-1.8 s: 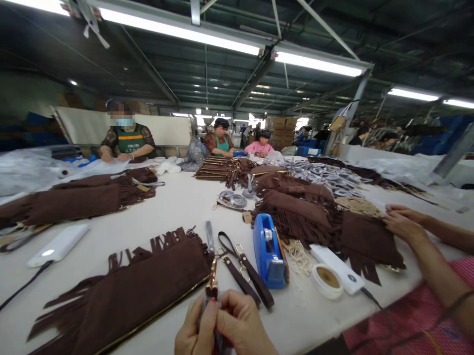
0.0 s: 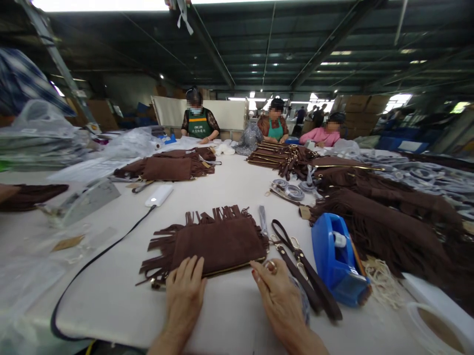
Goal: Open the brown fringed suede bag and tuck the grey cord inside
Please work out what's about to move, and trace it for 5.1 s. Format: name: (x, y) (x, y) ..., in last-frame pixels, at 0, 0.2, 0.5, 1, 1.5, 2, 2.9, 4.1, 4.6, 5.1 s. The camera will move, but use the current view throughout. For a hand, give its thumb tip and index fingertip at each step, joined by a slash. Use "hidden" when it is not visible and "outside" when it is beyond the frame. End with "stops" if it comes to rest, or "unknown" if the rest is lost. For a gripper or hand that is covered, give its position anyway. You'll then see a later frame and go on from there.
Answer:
brown fringed suede bag: (213, 244) (215, 244) (212, 244) (213, 244) (212, 247) (209, 247) (207, 266) (212, 267) (215, 268) (210, 271)
coiled grey cord with gold clasp: (298, 299) (293, 298) (288, 299) (276, 293) (275, 319) (278, 317) (282, 314) (298, 321) (300, 322) (304, 321)
left hand: (202, 276)/(204, 262) (194, 269)/(197, 265) (193, 251)/(190, 264) (195, 254)/(191, 266) (195, 259)/(194, 270) (195, 255)/(193, 269) (230, 249)/(240, 248) (234, 241)/(239, 238) (240, 236)/(240, 238) (229, 242)/(237, 242)
right hand: (260, 274)/(252, 264) (252, 274)/(244, 263) (242, 282)/(236, 284) (232, 287)/(223, 292) (250, 268)/(242, 261) (243, 277)/(234, 272) (234, 297)/(234, 300) (246, 304)/(244, 303) (243, 303)/(243, 302) (248, 302)/(247, 306)

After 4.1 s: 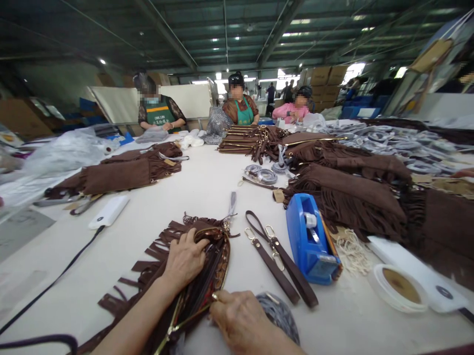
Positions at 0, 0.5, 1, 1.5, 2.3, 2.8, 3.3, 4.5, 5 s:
brown fringed suede bag: (178, 286) (181, 287) (176, 291) (170, 296) (169, 295) (169, 293) (168, 292) (171, 289) (184, 253)
coiled grey cord with gold clasp: (276, 318) (278, 319) (281, 317) (224, 313) (214, 302) (221, 302) (218, 302) (228, 296) (222, 294)
left hand: (201, 248)/(209, 242) (208, 241)/(209, 242) (198, 250)/(208, 246) (201, 251)/(208, 247) (205, 250)/(209, 249) (204, 250)/(210, 249) (207, 250)/(209, 250) (203, 248)/(212, 247) (202, 251)/(211, 247)
right hand: (220, 318)/(217, 318) (216, 318)/(216, 317) (220, 316)/(221, 320) (206, 261)/(206, 277) (201, 255)/(200, 255) (216, 249)/(213, 255) (215, 247)/(212, 254) (217, 246)/(213, 245) (223, 247)/(213, 246)

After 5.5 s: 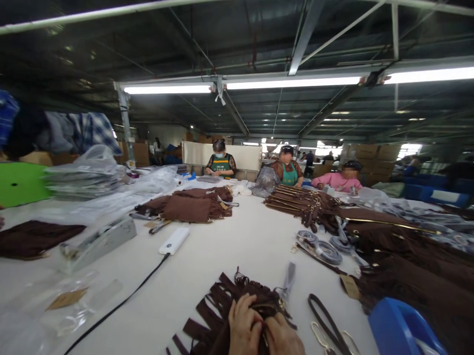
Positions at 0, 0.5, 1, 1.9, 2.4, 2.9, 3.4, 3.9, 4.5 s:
brown fringed suede bag: (226, 323) (224, 348) stops
left hand: (256, 320)/(260, 321) (264, 328)/(268, 328) (265, 335)/(273, 317) (273, 331)/(276, 336) (272, 330)/(277, 337) (273, 329)/(278, 339) (276, 336)/(281, 347) (276, 339)/(281, 354) (273, 342)/outside

